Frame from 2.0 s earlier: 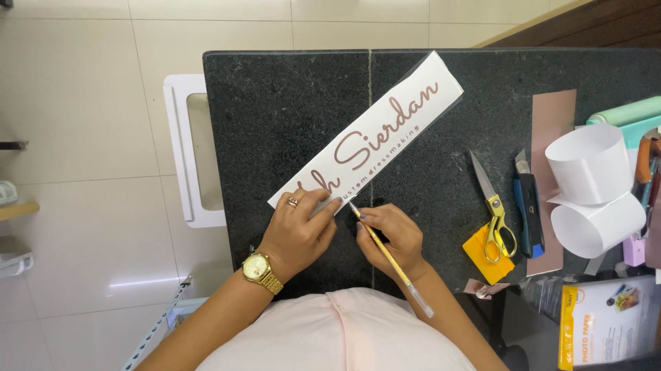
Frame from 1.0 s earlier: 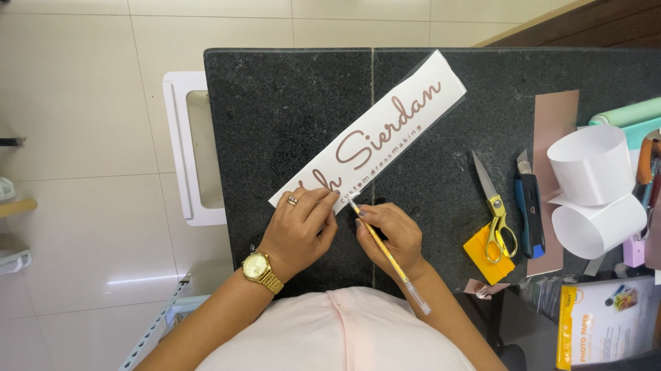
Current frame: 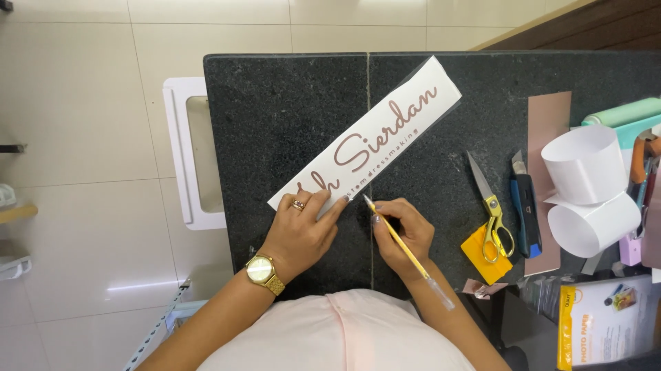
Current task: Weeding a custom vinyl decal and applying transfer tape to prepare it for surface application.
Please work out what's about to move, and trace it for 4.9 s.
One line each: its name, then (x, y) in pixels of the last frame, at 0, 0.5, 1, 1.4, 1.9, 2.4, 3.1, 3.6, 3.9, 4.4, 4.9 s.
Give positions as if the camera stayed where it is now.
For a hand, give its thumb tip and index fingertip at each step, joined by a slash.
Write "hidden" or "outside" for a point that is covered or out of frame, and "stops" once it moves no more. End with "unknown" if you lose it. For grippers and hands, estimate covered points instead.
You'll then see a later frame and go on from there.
yellow weeding pen knife: (408, 251) (417, 260) (441, 286) (455, 229) (455, 271) (507, 317) (494, 222) (445, 330) outside (570, 230) outside
clear transfer film with rose-gold lettering: (365, 147) (365, 150) (362, 150) (364, 150) (364, 150) (363, 152) (360, 154) (363, 160) (365, 163) (368, 164) (373, 156)
white backing paper strip: (364, 146) (364, 148) (361, 148) (363, 147) (362, 149) (361, 151) (358, 151) (361, 159) (363, 161) (366, 163) (362, 159)
left hand: (333, 215)/(345, 200) (338, 216)/(357, 192) (330, 220)/(341, 205) (333, 222)/(341, 208) (334, 222)/(344, 207) (333, 226)/(340, 212) (318, 239)/(331, 223) (314, 241)/(314, 231) (316, 244)/(315, 230) (308, 235)/(310, 231) (314, 233)/(312, 232)
right hand: (376, 214)/(375, 211) (375, 210)/(376, 204) (389, 223)/(376, 205) (396, 174)/(394, 167) (357, 210)/(348, 198) (344, 221)/(331, 172) (437, 145)/(451, 119) (383, 205)/(397, 166) (368, 220)/(371, 185) (463, 177)/(458, 140) (341, 193)/(339, 188)

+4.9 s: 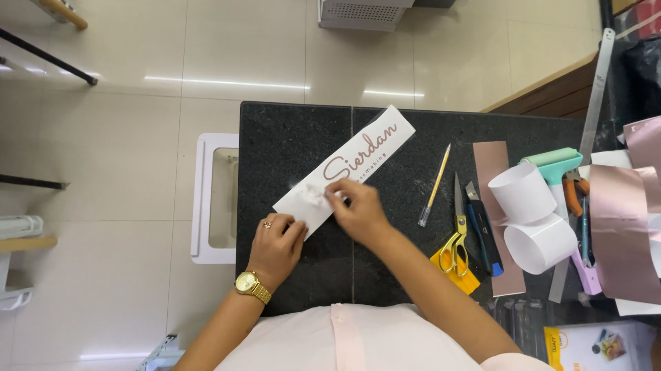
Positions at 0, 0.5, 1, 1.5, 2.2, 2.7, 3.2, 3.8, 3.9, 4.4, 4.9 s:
yellow weeding pen knife: (435, 185) (435, 185) (435, 185) (435, 185) (435, 185) (435, 185) (471, 131) (419, 92) (413, 106) (429, 160) (382, 173)
clear transfer film with rose-gold lettering: (351, 168) (416, 112) (469, 68) (373, 156) (338, 168) (341, 168) (343, 166) (344, 161) (345, 163) (323, 178) (318, 181)
white backing paper strip: (344, 172) (347, 170) (352, 171) (341, 190) (344, 174) (349, 168) (350, 169) (351, 164) (351, 166) (335, 184) (332, 190)
left hand: (304, 227)/(303, 226) (315, 227)/(313, 220) (317, 218)/(314, 209) (318, 220)/(322, 183) (278, 208)/(277, 206) (277, 208)/(288, 208) (274, 203)/(286, 204) (307, 201)/(296, 183) (320, 205)/(302, 177) (295, 206)/(301, 179) (341, 192)/(345, 190)
right hand: (327, 195)/(326, 191) (467, 93)/(464, 96) (532, 48)/(521, 51) (445, 112)/(434, 113) (396, 141)/(398, 133) (455, 171)/(456, 170) (430, 173)/(440, 164) (405, 137)/(419, 133) (394, 146)/(408, 140) (424, 194)/(420, 203) (355, 196)/(355, 192)

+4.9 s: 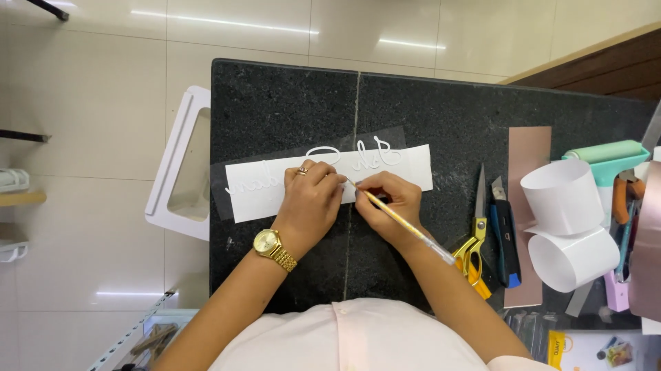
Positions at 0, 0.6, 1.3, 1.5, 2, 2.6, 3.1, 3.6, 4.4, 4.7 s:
right hand: (357, 191)/(358, 187) (356, 193)/(362, 199) stops

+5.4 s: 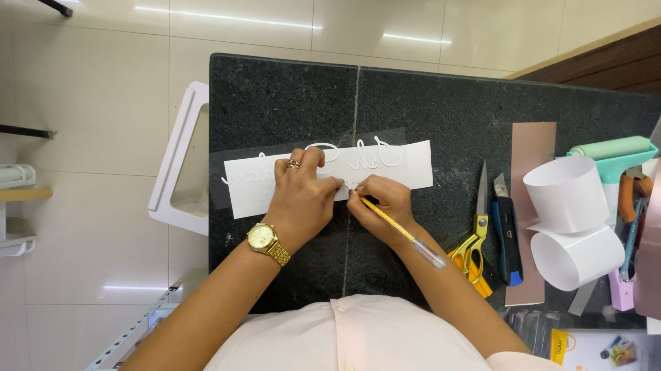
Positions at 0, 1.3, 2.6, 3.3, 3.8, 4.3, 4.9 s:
yellow weeding pen knife: (395, 226) (401, 219) (456, 199) (420, 219) (451, 211) (400, 240) (399, 238)
clear transfer film with rose-gold lettering: (310, 169) (311, 169) (313, 181) (325, 174) stops
left hand: (333, 185)/(335, 189) (334, 185)/(334, 186) (335, 203)/(329, 203) (311, 197)/(311, 185) (346, 193)/(341, 180) (346, 196)/(344, 193) (344, 193)/(345, 192)
right hand: (351, 191)/(360, 200) (355, 189)/(362, 198) (407, 161)/(405, 159) (399, 181)/(397, 176) (416, 174)/(414, 165) (359, 201)/(365, 205) (360, 199)/(365, 207)

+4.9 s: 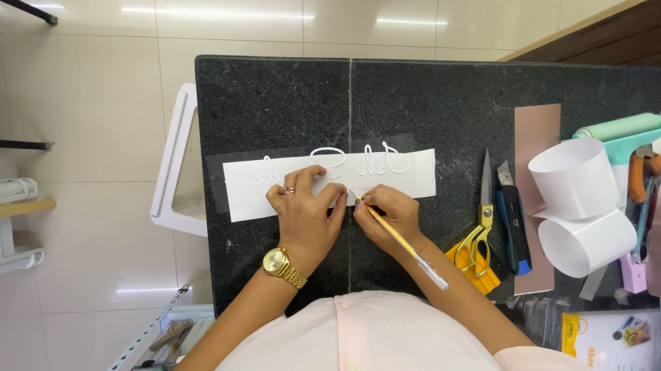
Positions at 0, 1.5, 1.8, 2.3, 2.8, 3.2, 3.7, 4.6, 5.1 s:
yellow weeding pen knife: (399, 238) (441, 220) (466, 175) (480, 152) stops
clear transfer film with rose-gold lettering: (315, 174) (315, 176) (316, 176) (320, 181) (324, 197) (286, 279) (289, 233) (334, 191) (334, 190)
white backing paper strip: (330, 181) (331, 182) (331, 183) (330, 186) (338, 200) stops
left hand: (339, 196)/(341, 195) (338, 196)/(337, 190) (342, 200)/(343, 199) (338, 207)/(340, 207) (417, 241)/(428, 199) (387, 244)/(448, 236) (142, 316)/(26, 353) (234, 197)/(221, 181) (234, 195)/(226, 178)
right hand: (357, 200)/(362, 208) (387, 185)/(391, 192) (485, 141)/(474, 132) (415, 173)/(406, 157) (412, 190)/(403, 163) (451, 177)/(441, 145) (369, 230)/(369, 200) (430, 185)/(436, 165) (431, 186)/(443, 161)

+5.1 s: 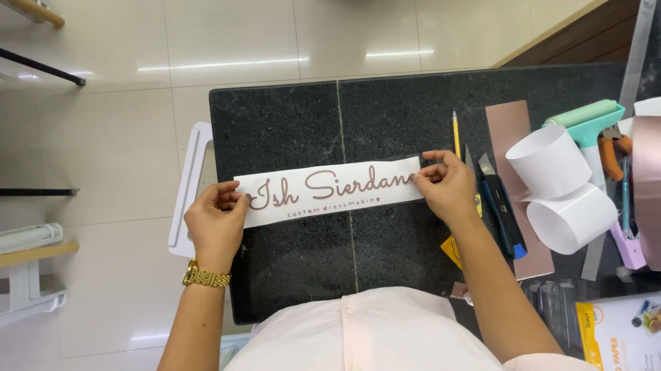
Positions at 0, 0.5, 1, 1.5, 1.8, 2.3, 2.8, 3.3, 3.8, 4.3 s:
clear transfer film with rose-gold lettering: (329, 189) (328, 190) (327, 192) (325, 192) (326, 192) (325, 190) (325, 191) (326, 192) (327, 192) (314, 191)
white backing paper strip: (330, 191) (330, 191) (330, 191) (330, 191) (330, 191) (330, 191) (330, 191) (326, 194) (328, 194) (314, 195)
left hand: (244, 199)/(236, 185) (241, 202)/(231, 184) (236, 202)/(235, 188) (232, 202)/(233, 189) (231, 202)/(234, 190) (233, 201)/(235, 189) (233, 201)/(235, 189) (235, 201)/(219, 181) (341, 229)/(329, 184) (263, 207)/(210, 183)
right hand: (416, 179)/(424, 156) (414, 180)/(417, 165) (412, 180)/(416, 165) (410, 181)/(415, 165) (410, 181)/(415, 166) (409, 181)/(416, 168) (410, 179)/(414, 169) (407, 179)/(424, 152) (334, 219)/(347, 177) (347, 204)/(387, 168)

